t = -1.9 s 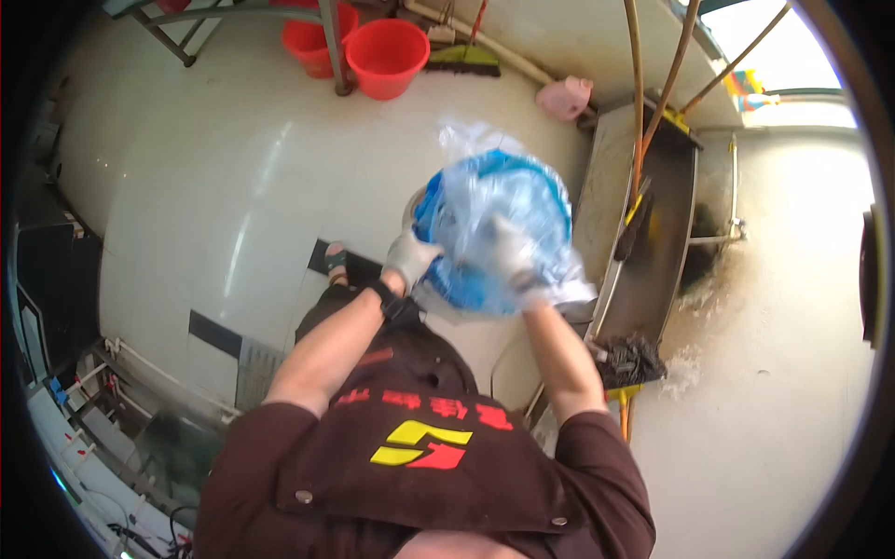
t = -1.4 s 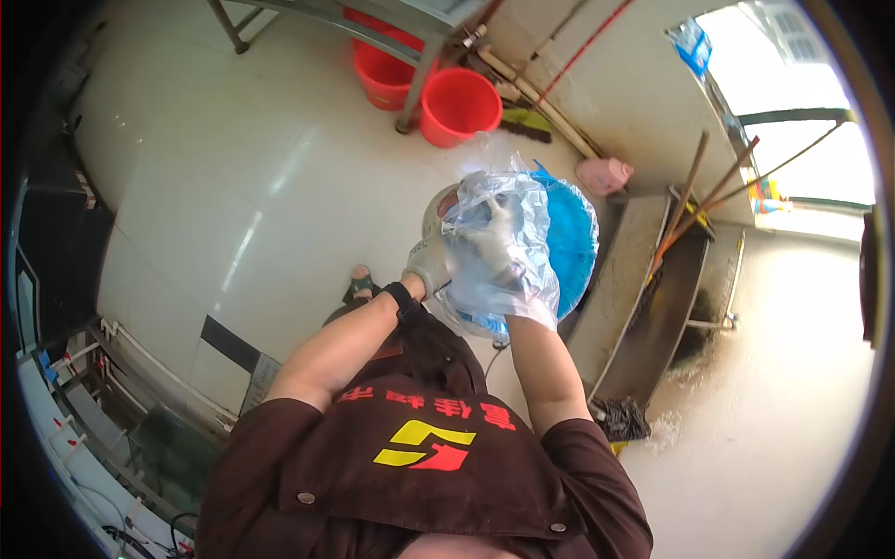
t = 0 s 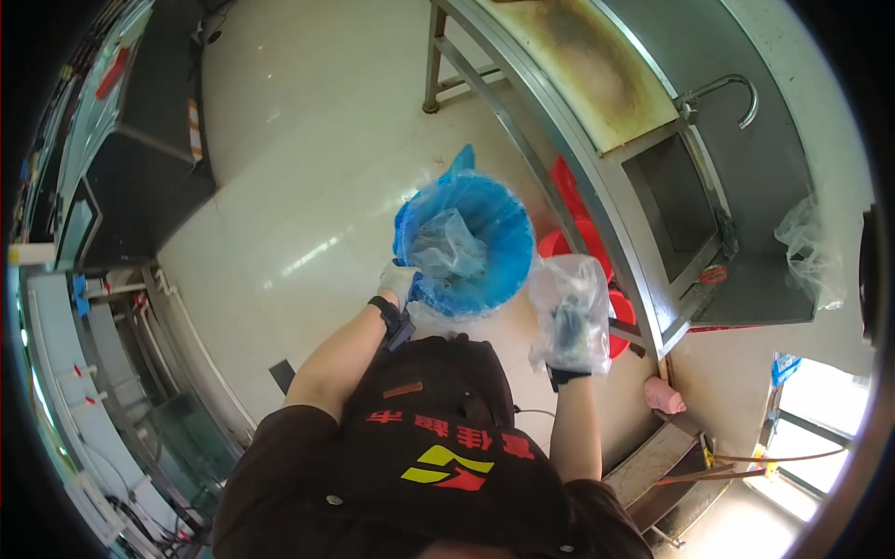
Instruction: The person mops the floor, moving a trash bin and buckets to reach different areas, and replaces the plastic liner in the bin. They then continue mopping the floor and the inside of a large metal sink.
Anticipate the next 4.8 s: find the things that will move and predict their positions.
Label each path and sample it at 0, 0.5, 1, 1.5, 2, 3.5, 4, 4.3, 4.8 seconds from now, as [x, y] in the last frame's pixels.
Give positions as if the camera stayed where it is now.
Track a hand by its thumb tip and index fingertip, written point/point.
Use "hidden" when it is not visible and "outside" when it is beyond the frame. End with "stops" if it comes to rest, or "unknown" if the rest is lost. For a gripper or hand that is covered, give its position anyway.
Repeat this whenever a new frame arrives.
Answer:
trash bin with blue liner: [464, 246] [423, 183] [434, 150] [453, 155] [448, 134] [448, 134] [448, 134] [441, 135] [443, 139]
clear plastic bag: [569, 312] [552, 305] [547, 331] [583, 330] [571, 362] [574, 315] [522, 257] [507, 226] [528, 214]
left hand: [420, 269]/[414, 264] [393, 175]/[393, 176] [442, 142]/[446, 145] [472, 157]/[475, 158] [561, 291]/[561, 291] [571, 286]/[581, 281] [439, 128]/[438, 128] [435, 121]/[430, 115] [488, 170]/[486, 170]
right hand: [555, 321]/[562, 310] [561, 297]/[560, 293] [559, 330]/[556, 328] [593, 339]/[595, 337] [576, 371]/[577, 364] [573, 313]/[570, 305] [521, 257]/[522, 251] [504, 228]/[508, 224] [534, 212]/[531, 210]

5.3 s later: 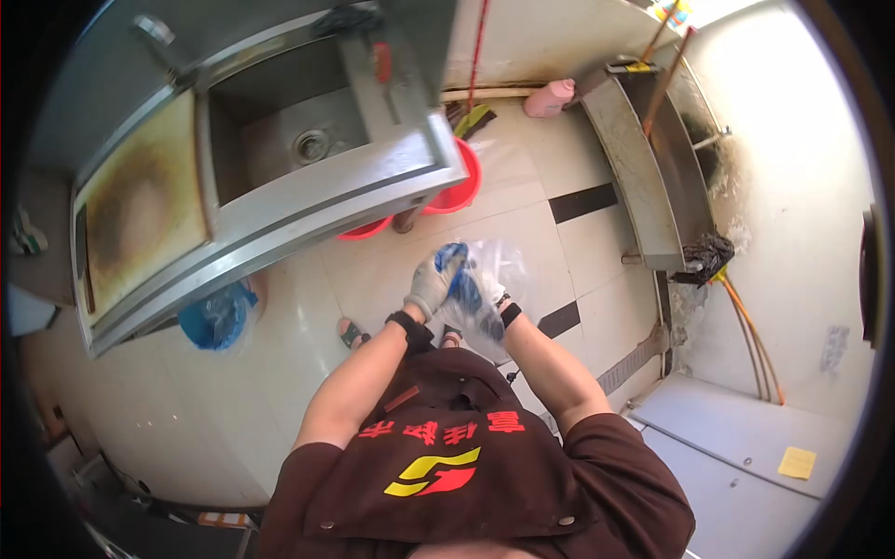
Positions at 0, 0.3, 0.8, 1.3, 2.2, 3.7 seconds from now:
clear plastic bag: [482, 284] [629, 267] [668, 207] [649, 138] [440, 69] [401, 81]
left hand: [472, 264]/[455, 245] [599, 218]/[581, 201] [661, 181]/[661, 181] [655, 120]/[652, 122] [453, 69]/[441, 69] [544, 136]/[530, 124]
right hand: [475, 252]/[453, 258] [639, 244]/[629, 238] [688, 208]/[686, 197] [654, 141]/[647, 130] [538, 71]/[530, 64] [559, 67]/[555, 66]

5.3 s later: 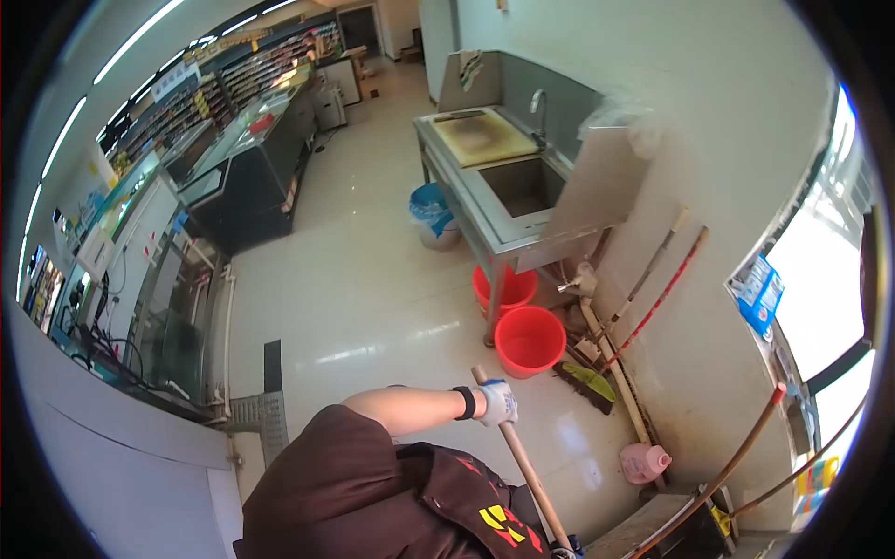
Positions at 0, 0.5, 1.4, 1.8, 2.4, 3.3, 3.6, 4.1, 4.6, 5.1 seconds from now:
trash bin with blue liner: [436, 215] [436, 215] [436, 215] [436, 215] [436, 215] [414, 208] [358, 195] [300, 191] [303, 188] [305, 182]
wooden-handled string mop: [534, 482] [437, 451] [408, 292] [400, 251] [419, 240] [415, 234] [412, 207] [385, 164] [374, 216] [367, 255]
left hand: [495, 422]/[502, 423] [352, 319]/[354, 323] [319, 227]/[332, 225] [316, 199]/[320, 202] [383, 180]/[383, 185] [393, 202]/[393, 205] [342, 193]/[343, 197] [292, 193]/[296, 197] [298, 188]/[301, 191] [298, 186]/[300, 185]
right hand: [575, 524]/[572, 520] [457, 486]/[459, 481] [381, 263]/[384, 269] [388, 214]/[386, 214] [412, 195]/[403, 199] [400, 185]/[396, 193] [397, 170]/[394, 170] [364, 145]/[364, 147] [331, 212]/[348, 212] [300, 282]/[312, 281]

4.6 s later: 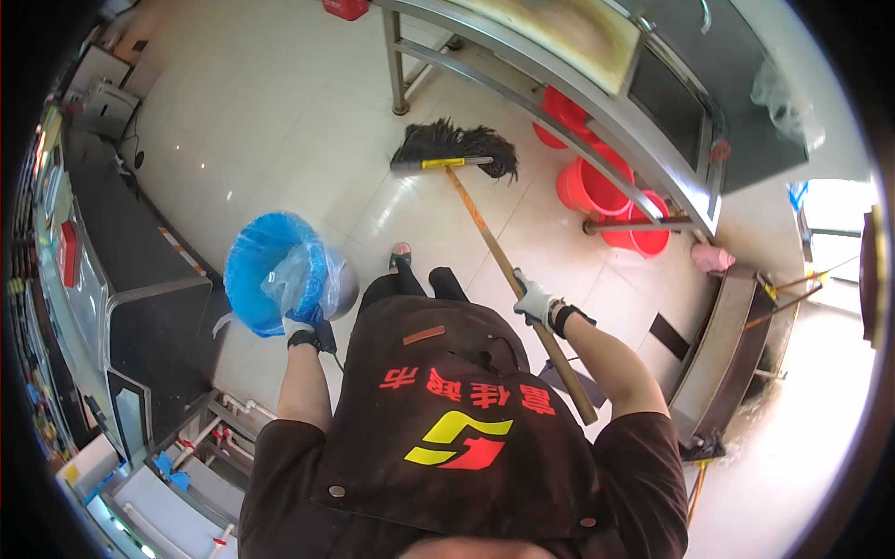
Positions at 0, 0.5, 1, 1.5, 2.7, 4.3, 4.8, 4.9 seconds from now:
trash bin with blue liner: [285, 274] [293, 271] [285, 274] [296, 261] [296, 245] [446, 129] [420, 125] [420, 125]
wooden-handled string mop: [475, 217] [479, 266] [478, 202] [492, 272] [503, 265] [495, 300] [486, 292] [486, 293]
left hand: [297, 292]/[303, 290] [312, 299]/[307, 291] [304, 295]/[304, 290] [306, 286]/[305, 280] [293, 278]/[299, 273] [425, 141]/[429, 145] [406, 144]/[405, 157] [412, 150]/[395, 163]
right hand: [516, 307]/[515, 273] [547, 401]/[552, 384] [531, 302]/[533, 291] [537, 432]/[545, 416] [541, 423]/[545, 406] [425, 465]/[441, 464] [373, 419]/[387, 426] [369, 412]/[380, 420]

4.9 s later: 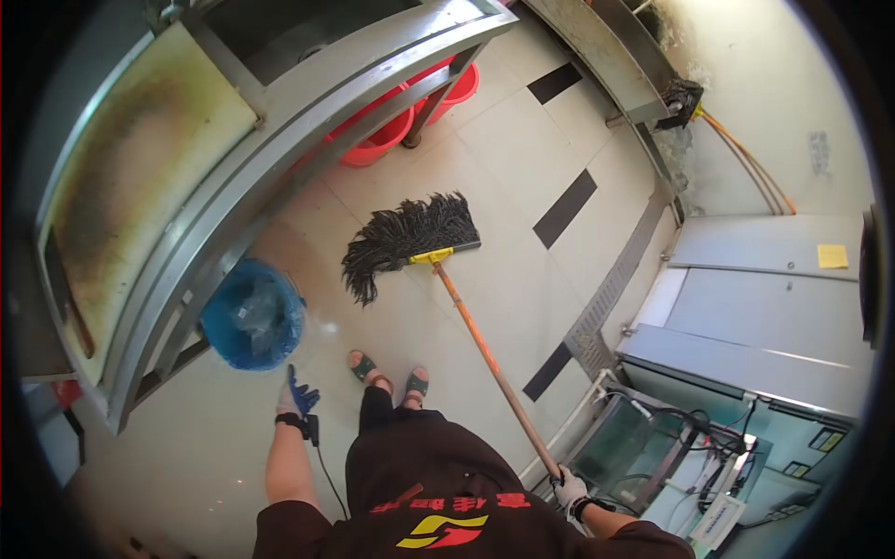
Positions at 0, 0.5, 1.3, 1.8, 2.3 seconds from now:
wooden-handled string mop: [466, 316] [483, 336] [485, 394] [594, 247] [651, 119]
left hand: [287, 367]/[296, 377] [387, 418]/[382, 409] [343, 375]/[341, 377] [481, 231]/[472, 232] [625, 82]/[616, 85]
right hand: [553, 479]/[561, 466] [539, 454]/[543, 442] [452, 526]/[459, 519] [579, 358]/[574, 355] [642, 137]/[638, 141]

